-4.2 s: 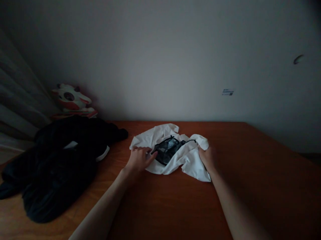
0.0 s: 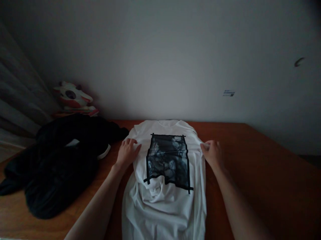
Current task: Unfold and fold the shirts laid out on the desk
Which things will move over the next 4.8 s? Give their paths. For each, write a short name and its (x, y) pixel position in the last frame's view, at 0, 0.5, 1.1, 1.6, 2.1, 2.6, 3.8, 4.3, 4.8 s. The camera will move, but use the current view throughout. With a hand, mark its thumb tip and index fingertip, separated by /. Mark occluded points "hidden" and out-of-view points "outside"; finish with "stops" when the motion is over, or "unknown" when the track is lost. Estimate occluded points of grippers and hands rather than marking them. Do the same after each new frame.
white T-shirt with dark print: (166, 176) (165, 174) (169, 166) (169, 165) (166, 153) (169, 148) (165, 143) (164, 156) (166, 157)
left hand: (140, 146)/(137, 145) (142, 155)/(144, 152) (146, 159)/(145, 155) (142, 151)/(147, 147) (126, 135)/(122, 135) (148, 155)/(144, 144) (153, 154)/(150, 143) (152, 152)/(146, 144) (145, 146)/(146, 149)
right hand: (200, 145)/(202, 146) (194, 158)/(195, 156) (190, 157)/(196, 159) (190, 154)/(198, 157) (194, 148)/(198, 151) (184, 168)/(183, 151) (186, 147)/(190, 141) (188, 151)/(189, 151) (192, 154)/(188, 154)

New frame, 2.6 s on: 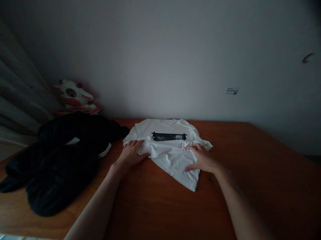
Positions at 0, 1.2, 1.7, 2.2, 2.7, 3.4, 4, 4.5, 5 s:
white T-shirt with dark print: (170, 147) (166, 142) (165, 154) (167, 156) (171, 170) stops
left hand: (149, 153)/(145, 142) (154, 153)/(150, 142) (153, 151)/(147, 142) (146, 145)/(147, 148) (144, 145)/(142, 142) (134, 145)/(127, 140) (142, 148)/(141, 144) stops
right hand: (185, 167)/(185, 150) (187, 146)/(191, 140) (189, 150)/(190, 150) (194, 154)/(190, 153) (191, 145)/(192, 143) (209, 147)/(212, 147) (196, 143)/(194, 147) (197, 147)/(201, 151) (240, 139)/(219, 141)

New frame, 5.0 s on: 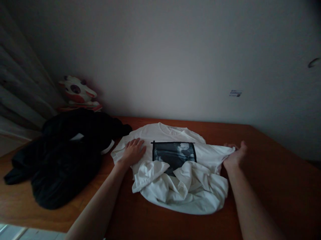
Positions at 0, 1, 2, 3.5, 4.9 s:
white T-shirt with dark print: (174, 168) (173, 169) (172, 169) (173, 181) (172, 178)
left hand: (144, 147)/(143, 142) (144, 147)/(143, 141) (147, 149)/(142, 140) (157, 139)/(154, 133) (158, 140)/(154, 134)
right hand: (242, 142)/(221, 143) (203, 150)/(201, 141) (209, 146)/(208, 140) (188, 142)/(189, 142) (206, 138)/(209, 143)

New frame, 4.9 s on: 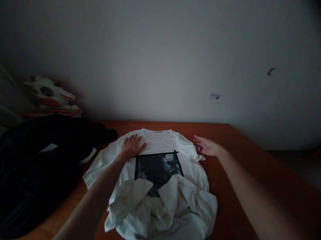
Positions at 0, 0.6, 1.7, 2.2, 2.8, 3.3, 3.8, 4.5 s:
left hand: (145, 144)/(140, 137) (145, 144)/(141, 137) (145, 144)/(141, 137) (145, 144)/(140, 137) (145, 142)/(142, 134) (137, 188)/(143, 178) (109, 166)/(110, 158) (104, 154)/(102, 154)
right hand: (189, 139)/(193, 144) (193, 137)/(194, 140) (206, 151)/(206, 147) (176, 140)/(180, 136) (203, 157)/(203, 149) (212, 171)/(206, 168) (211, 182)/(204, 177) (166, 183)/(164, 182)

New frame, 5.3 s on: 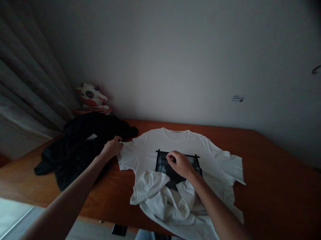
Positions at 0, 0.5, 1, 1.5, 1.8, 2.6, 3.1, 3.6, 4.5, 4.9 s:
white T-shirt with dark print: (180, 177) (183, 176) (184, 179) (184, 180) (183, 181) (181, 181) (180, 180) (182, 180) (181, 183) (177, 185)
left hand: (122, 145)/(122, 141) (140, 136)/(139, 131) (152, 170)/(154, 160) (147, 171)/(151, 172) (148, 169)/(153, 169) (156, 168)/(156, 167) (159, 143)/(153, 138) (164, 145)/(160, 138) stops
right hand: (169, 158)/(167, 160) (158, 179)/(156, 171) (172, 156)/(171, 155) (170, 156)/(171, 155) (170, 159)/(166, 154) (173, 157)/(173, 154) (173, 156)/(172, 155) (156, 189)/(157, 182) (188, 154)/(185, 155) (231, 157)/(237, 161)

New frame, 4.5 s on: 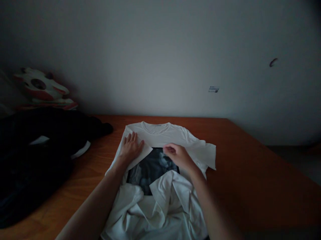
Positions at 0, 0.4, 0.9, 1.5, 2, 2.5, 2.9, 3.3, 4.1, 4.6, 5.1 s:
left hand: (142, 141)/(136, 134) (142, 142)/(136, 135) (142, 142)/(137, 135) (142, 142)/(137, 135) (142, 142)/(137, 135) (142, 142)/(137, 135) (142, 142)/(137, 135) (142, 142)/(137, 135) (143, 141)/(137, 133) (144, 139)/(138, 132) (139, 142)/(140, 139)
right hand: (164, 149)/(162, 149) (206, 146)/(212, 148) (202, 145)/(207, 142) (210, 143)/(213, 142) (184, 137)/(184, 130) (180, 162)/(179, 156) (166, 154)/(163, 151) (170, 147)/(168, 142) (169, 150)/(172, 142) (169, 149)/(172, 140) (179, 145)/(178, 145)

